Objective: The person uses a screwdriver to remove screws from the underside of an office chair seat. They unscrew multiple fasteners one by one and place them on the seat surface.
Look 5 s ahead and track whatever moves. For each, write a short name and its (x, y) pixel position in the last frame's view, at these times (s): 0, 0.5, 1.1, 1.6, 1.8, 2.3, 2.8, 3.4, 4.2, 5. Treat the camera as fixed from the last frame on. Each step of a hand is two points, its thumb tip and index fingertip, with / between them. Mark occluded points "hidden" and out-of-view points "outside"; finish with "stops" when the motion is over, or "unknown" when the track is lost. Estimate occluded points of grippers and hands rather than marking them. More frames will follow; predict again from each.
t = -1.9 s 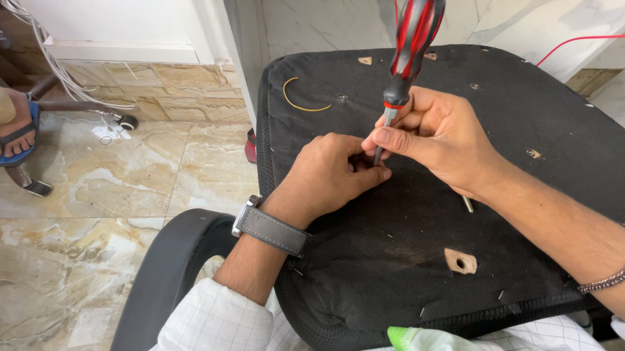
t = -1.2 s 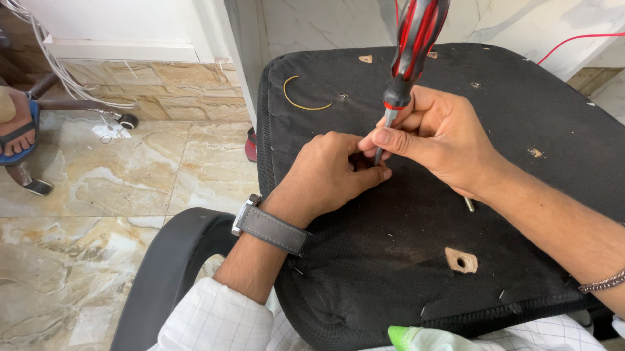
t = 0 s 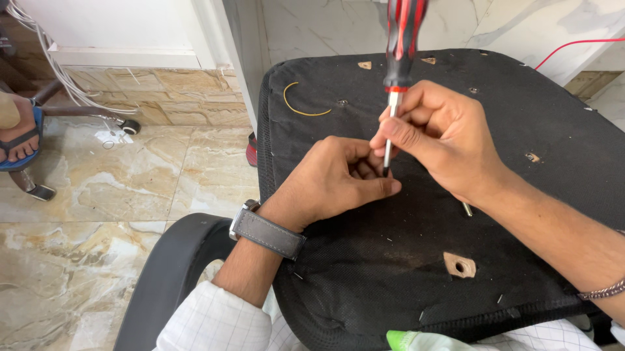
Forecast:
red and black screwdriver: (397, 78) (423, 63) (438, 55) (437, 43) (396, 24) (362, 20) (362, 21) (361, 23) (387, 12) outside
short black screw: (386, 176) (400, 140) stops
left hand: (397, 190)/(383, 182) (393, 172)/(384, 180) (363, 129)/(354, 130) (350, 97)/(343, 94) (352, 97)/(341, 94) (357, 92)/(340, 94) (358, 88)/(342, 88) (357, 90)/(341, 93) (374, 84)/(355, 88) (390, 73)/(376, 72)
right hand: (389, 126)/(388, 122) (401, 106)/(400, 106) (402, 92)/(404, 90) (390, 62)/(385, 65) (362, 44)/(363, 50) (344, 52)/(354, 54) (343, 62)/(353, 65) (345, 65)/(353, 64) (370, 52)/(370, 56) (384, 43)/(381, 47)

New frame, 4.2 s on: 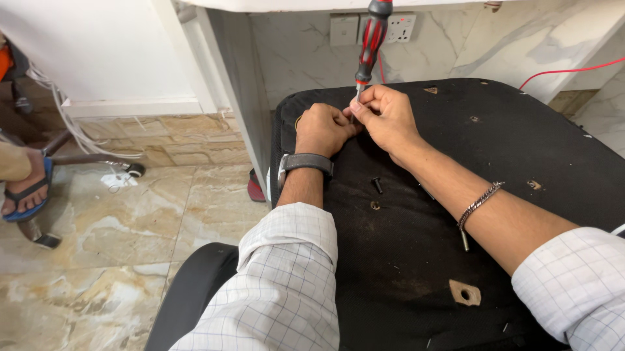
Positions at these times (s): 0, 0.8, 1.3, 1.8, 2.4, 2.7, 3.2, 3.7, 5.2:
red and black screwdriver: (365, 69) (373, 55) (378, 59) (394, 58) (383, 59) (373, 61) (374, 60) (387, 62) (384, 65)
left hand: (361, 128)/(343, 133) (374, 119)/(361, 118) (371, 115)/(365, 113) (375, 118)/(363, 117) (374, 117)/(362, 117) (373, 116)/(360, 118) (368, 113)/(363, 110) (368, 114)/(360, 102) (371, 120)/(366, 112)
right hand: (353, 103)/(354, 106) (365, 95)/(363, 98) (367, 98)/(362, 101) (370, 93)/(370, 94) (369, 93)/(369, 96) (364, 95)/(366, 94) (367, 97)/(365, 97) (364, 100)/(364, 99) (368, 87)/(370, 99)

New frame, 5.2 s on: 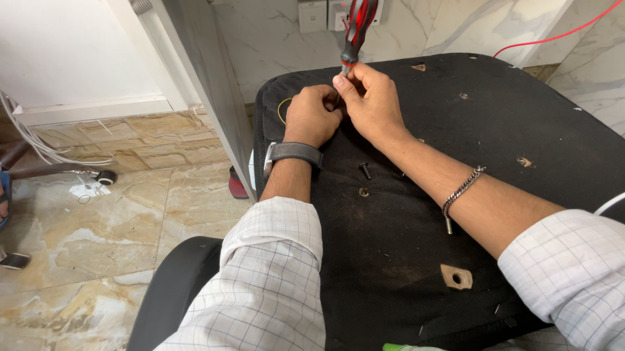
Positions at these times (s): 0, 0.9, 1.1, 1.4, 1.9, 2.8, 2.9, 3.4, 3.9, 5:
red and black screwdriver: (351, 54) (350, 56) (352, 55) (349, 54) (342, 55) (331, 56) (331, 56) (335, 57) (341, 57) (357, 50)
left hand: (344, 111)/(338, 103) (339, 114)/(334, 110) (344, 112)/(336, 108) (345, 114)/(337, 108) (344, 111)/(335, 106) (339, 107)/(333, 106) (339, 105)/(333, 106) (338, 106)/(331, 109) (334, 108)/(329, 108) (342, 102)/(326, 108)
right hand: (336, 77)/(339, 89) (336, 81)/(343, 93) (337, 79)/(344, 91) (337, 79)/(344, 93) (334, 84)/(341, 89) (331, 90)/(337, 92) (331, 89)/(335, 92) (329, 91)/(334, 94) (332, 91)/(334, 94) (340, 82)/(346, 85)

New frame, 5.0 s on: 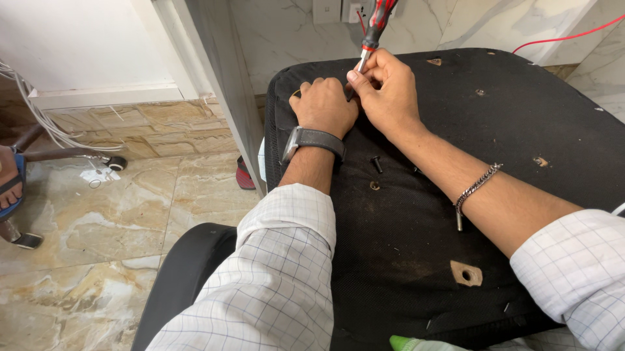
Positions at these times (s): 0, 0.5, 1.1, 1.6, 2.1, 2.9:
red and black screwdriver: (372, 39) (373, 40) (378, 40) (379, 40) (392, 28) (398, 27)
left hand: (354, 93)/(337, 99) (358, 96)/(338, 104) (353, 107)/(343, 107) (357, 107)/(342, 107) (366, 95)/(347, 98) (370, 99)/(361, 91)
right hand: (353, 72)/(359, 76) (354, 72)/(360, 73) (357, 69)/(362, 71) (358, 69)/(364, 71) (367, 56)/(370, 62) (371, 56)/(376, 62)

